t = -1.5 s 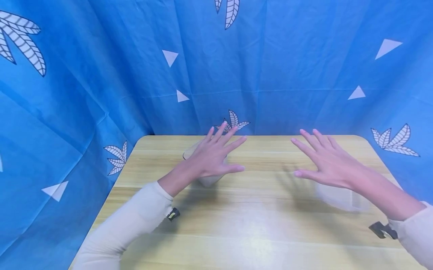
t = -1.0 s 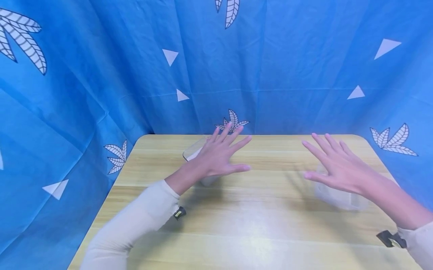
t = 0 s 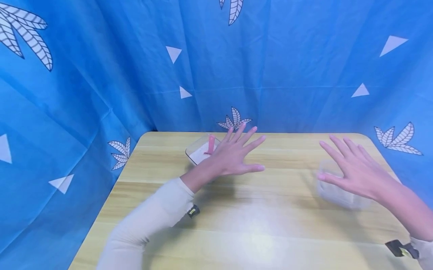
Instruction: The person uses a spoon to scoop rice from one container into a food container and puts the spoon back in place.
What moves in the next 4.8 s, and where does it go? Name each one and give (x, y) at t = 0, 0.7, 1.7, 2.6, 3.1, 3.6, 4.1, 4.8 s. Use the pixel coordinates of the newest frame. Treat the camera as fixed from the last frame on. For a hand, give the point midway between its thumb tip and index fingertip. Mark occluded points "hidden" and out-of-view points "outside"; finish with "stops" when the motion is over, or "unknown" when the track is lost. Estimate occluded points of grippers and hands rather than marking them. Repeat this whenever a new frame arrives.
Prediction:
left hand: (262, 152) (272, 156) (282, 158) (294, 164) (300, 169) (305, 171) (310, 171) (318, 174)
right hand: (319, 159) (331, 164) (344, 167) (352, 171) (353, 172) (355, 175) (357, 179) (359, 179)

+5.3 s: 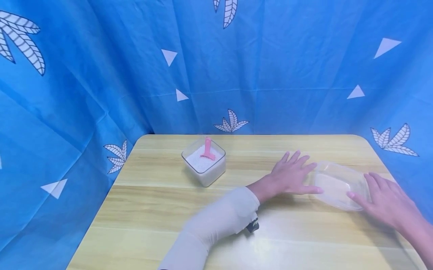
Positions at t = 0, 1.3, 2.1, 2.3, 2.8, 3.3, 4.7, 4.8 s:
clear plastic food container: (341, 187) (341, 187) (340, 187) (339, 188) (335, 187) (324, 183) (301, 178) (300, 178)
left hand: (320, 178) (319, 184) (317, 183) (315, 183) (311, 183) (301, 181) (279, 179) (278, 179)
right hand: (357, 183) (357, 182) (358, 184) (359, 185) (355, 186) (343, 181) (319, 176) (318, 176)

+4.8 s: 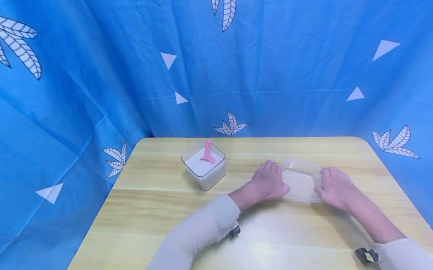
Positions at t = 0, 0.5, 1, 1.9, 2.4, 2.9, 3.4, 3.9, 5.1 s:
clear plastic food container: (300, 181) (294, 180) (285, 179) (274, 178) (268, 178) stops
left hand: (278, 182) (271, 182) (264, 181) (253, 182) (248, 182) (247, 183) (247, 184) (247, 180) (242, 173)
right hand: (319, 178) (311, 176) (302, 176) (289, 173) (284, 173) stops

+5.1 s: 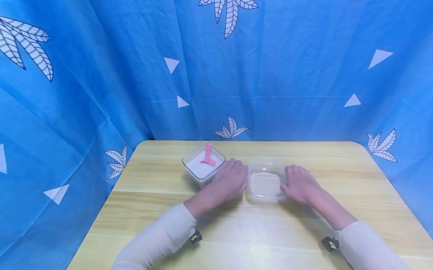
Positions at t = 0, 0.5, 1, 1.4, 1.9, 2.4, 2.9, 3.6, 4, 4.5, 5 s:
left hand: (242, 175) (238, 167) (233, 160) (228, 158) (221, 154) (213, 155) (207, 157) (205, 160) stops

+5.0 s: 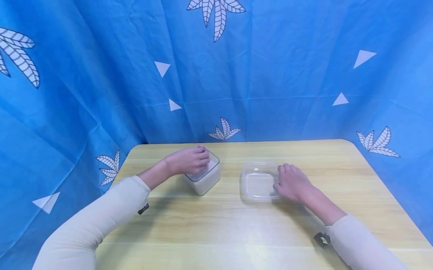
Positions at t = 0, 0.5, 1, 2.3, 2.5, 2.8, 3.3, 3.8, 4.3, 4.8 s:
pink plastic scoop: (205, 161) (205, 162) (202, 160) (194, 162) stops
left hand: (197, 160) (195, 159) (191, 157) (187, 159) (189, 161) (187, 162) stops

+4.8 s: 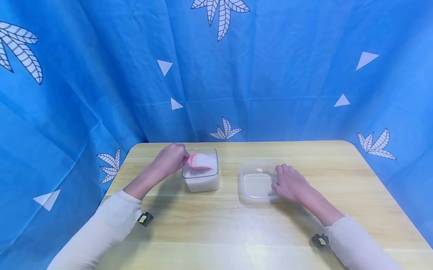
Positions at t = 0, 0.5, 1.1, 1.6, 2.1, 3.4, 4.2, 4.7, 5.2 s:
pink plastic scoop: (198, 161) (198, 159) (198, 157) (203, 156) (211, 158) (237, 166) (239, 168) (239, 169) (241, 165)
left hand: (185, 161) (184, 161) (184, 160) (189, 159) (197, 161) (223, 169) (223, 166) (223, 165) (227, 161)

